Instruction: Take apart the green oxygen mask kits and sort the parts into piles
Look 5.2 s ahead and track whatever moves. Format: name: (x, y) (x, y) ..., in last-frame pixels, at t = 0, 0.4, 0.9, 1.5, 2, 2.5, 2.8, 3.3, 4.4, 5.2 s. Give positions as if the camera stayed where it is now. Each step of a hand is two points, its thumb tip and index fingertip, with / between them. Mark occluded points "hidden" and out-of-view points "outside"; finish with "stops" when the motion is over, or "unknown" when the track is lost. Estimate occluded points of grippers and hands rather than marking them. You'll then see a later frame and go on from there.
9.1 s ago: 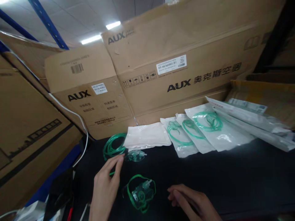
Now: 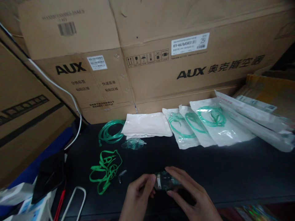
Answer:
clear green oxygen mask: (166, 180) (170, 180) (171, 180) (172, 179) (174, 179) (174, 181) (173, 178) (176, 182) (173, 190) (169, 198)
metal nose clip: (159, 181) (163, 182) (164, 184) (169, 182) (169, 182) (171, 183) (170, 180) (172, 183) (163, 190) (159, 201)
left hand: (156, 175)/(159, 188) (160, 182)/(164, 179) (162, 185)/(164, 182) (160, 180)/(162, 179) (166, 187)/(169, 189) (168, 188)/(171, 188) (167, 187)/(170, 189) (169, 188)/(172, 190) (165, 199)/(166, 180) (162, 209)/(164, 192)
right hand: (171, 189)/(164, 171) (170, 188)/(164, 172) (170, 185)/(163, 175) (170, 182)/(164, 173) (171, 182)/(164, 171) (171, 185)/(164, 175) (170, 182)/(164, 172) (172, 185)/(166, 176) (177, 204)/(167, 185) unknown

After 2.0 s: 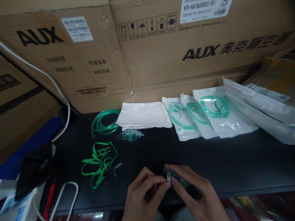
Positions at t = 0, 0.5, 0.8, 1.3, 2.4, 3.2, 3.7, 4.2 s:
clear green oxygen mask: (175, 177) (176, 180) (175, 176) (177, 180) (175, 190) (170, 198) (168, 192) (167, 187)
metal nose clip: (169, 178) (170, 180) (170, 176) (172, 179) (163, 188) (157, 199) (133, 185) (116, 175)
left hand: (165, 183)/(168, 184) (167, 184)/(171, 185) (166, 183)/(170, 185) (168, 183)/(171, 186) (163, 195)/(166, 177) (160, 205)/(163, 190) (131, 185)/(131, 183) (121, 176)/(126, 160)
right hand: (170, 178)/(163, 167) (171, 182)/(163, 171) (170, 178)/(163, 167) (172, 180)/(166, 171) (176, 200)/(167, 183) unknown

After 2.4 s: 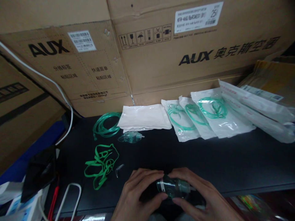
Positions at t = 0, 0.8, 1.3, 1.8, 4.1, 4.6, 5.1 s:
clear green oxygen mask: (174, 187) (169, 195) (168, 190) (166, 185) (144, 136) stops
metal nose clip: (162, 186) (158, 197) (136, 184) (119, 175) hidden hidden (120, 170)
plastic mask kit pouch: (256, 103) (256, 103) (256, 103) (256, 103) outside (142, 145) (149, 155)
coiled green tubing: hidden hidden hidden hidden hidden (153, 143) (157, 156)
clear green oxygen mask: hidden hidden hidden hidden hidden (144, 137) (150, 146)
green elastic strap: hidden hidden hidden hidden hidden (155, 136) (158, 146)
left hand: (163, 194)/(166, 176) (161, 204)/(163, 188) (132, 186)/(132, 183) (123, 177)/(127, 161) unknown

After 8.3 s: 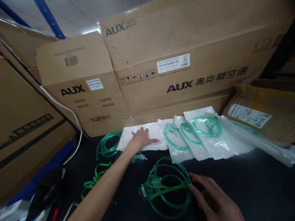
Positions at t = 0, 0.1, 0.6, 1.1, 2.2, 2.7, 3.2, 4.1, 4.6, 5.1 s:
coiled green tubing: (170, 187) (169, 188) (172, 183) (171, 182) (168, 195) (178, 209) (184, 186) (142, 150) (106, 144) (107, 145)
clear green oxygen mask: (150, 187) (150, 187) (153, 192) (156, 200) (140, 198) (137, 197) stops
green elastic strap: (170, 189) (170, 189) (165, 201) (166, 207) (163, 210) stops
left hand: (155, 138)/(150, 131) (158, 138)/(152, 131) (159, 191)/(160, 182) (161, 200)/(164, 197) (135, 189)/(138, 174) (169, 188)/(172, 174) (170, 177)/(174, 156) (126, 141)/(128, 134) (95, 140)/(93, 142) (100, 145)/(97, 143)
right hand: (191, 191)/(186, 178) (190, 195)/(182, 183) (175, 195)/(158, 180) (175, 195)/(161, 191) (193, 212)/(176, 196) unknown

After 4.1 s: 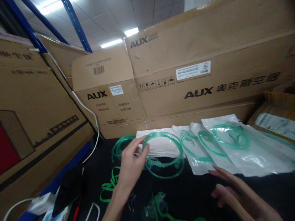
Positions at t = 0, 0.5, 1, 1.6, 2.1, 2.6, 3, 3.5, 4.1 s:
coiled green tubing: (163, 155) (121, 146) (123, 147) stops
clear green oxygen mask: (156, 207) (156, 207) (156, 207) (165, 214) (178, 199) (185, 205) (189, 208) (197, 205) (208, 201)
green elastic strap: (168, 215) (168, 215) (168, 215) outside outside (176, 206) (174, 218) (180, 211) (179, 219)
left hand: (147, 145)/(148, 138) (113, 141)/(110, 143) (117, 146)/(114, 144) outside/(164, 194) (164, 204)/(165, 190) outside/(185, 219) (173, 214)/outside (171, 210)/(175, 202) (160, 198)/(164, 201)

